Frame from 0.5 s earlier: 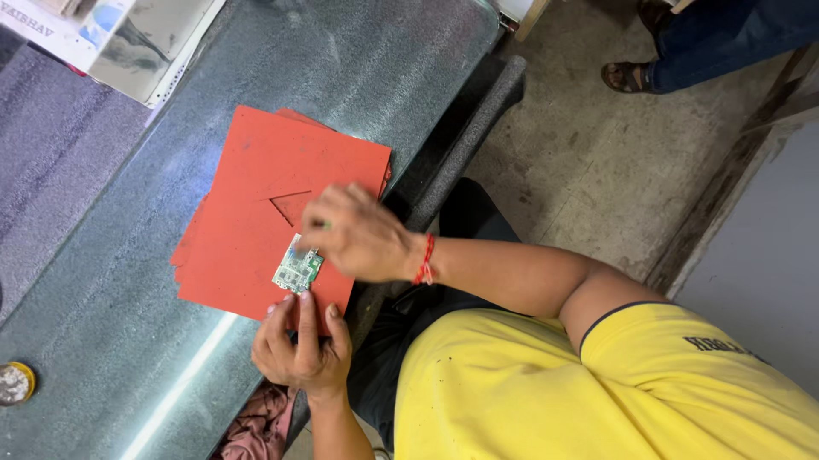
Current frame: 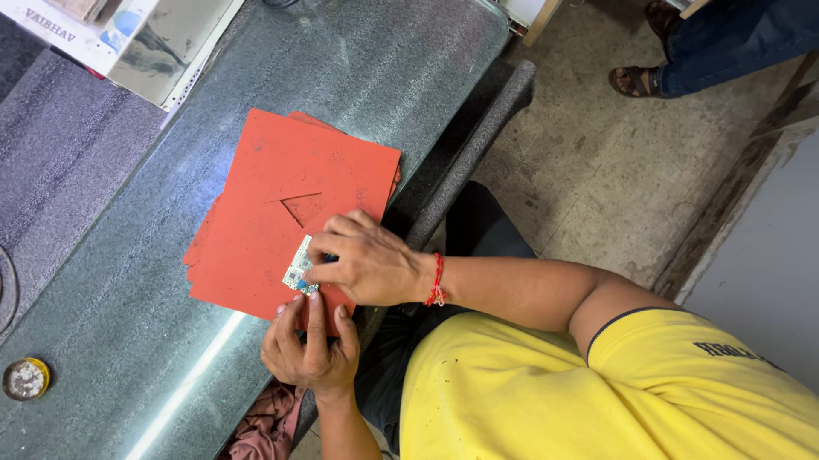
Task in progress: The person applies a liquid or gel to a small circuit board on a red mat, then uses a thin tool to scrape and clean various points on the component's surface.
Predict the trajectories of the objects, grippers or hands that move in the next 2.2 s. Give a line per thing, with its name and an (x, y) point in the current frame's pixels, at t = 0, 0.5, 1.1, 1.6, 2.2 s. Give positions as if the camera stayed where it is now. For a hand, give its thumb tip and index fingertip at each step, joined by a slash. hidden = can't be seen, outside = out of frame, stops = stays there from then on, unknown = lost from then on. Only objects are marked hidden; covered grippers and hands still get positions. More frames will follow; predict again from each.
small blue and green cleaning brush: (326, 261) (321, 247) (288, 274) (277, 264) (277, 243)
left hand: (338, 301)/(314, 291) (332, 304)/(310, 292) (310, 316)/(284, 306) stops
right hand: (330, 264)/(313, 271) (321, 258)/(304, 263) (300, 271)/(279, 283) (286, 276)/(267, 286) (300, 246)/(279, 256)

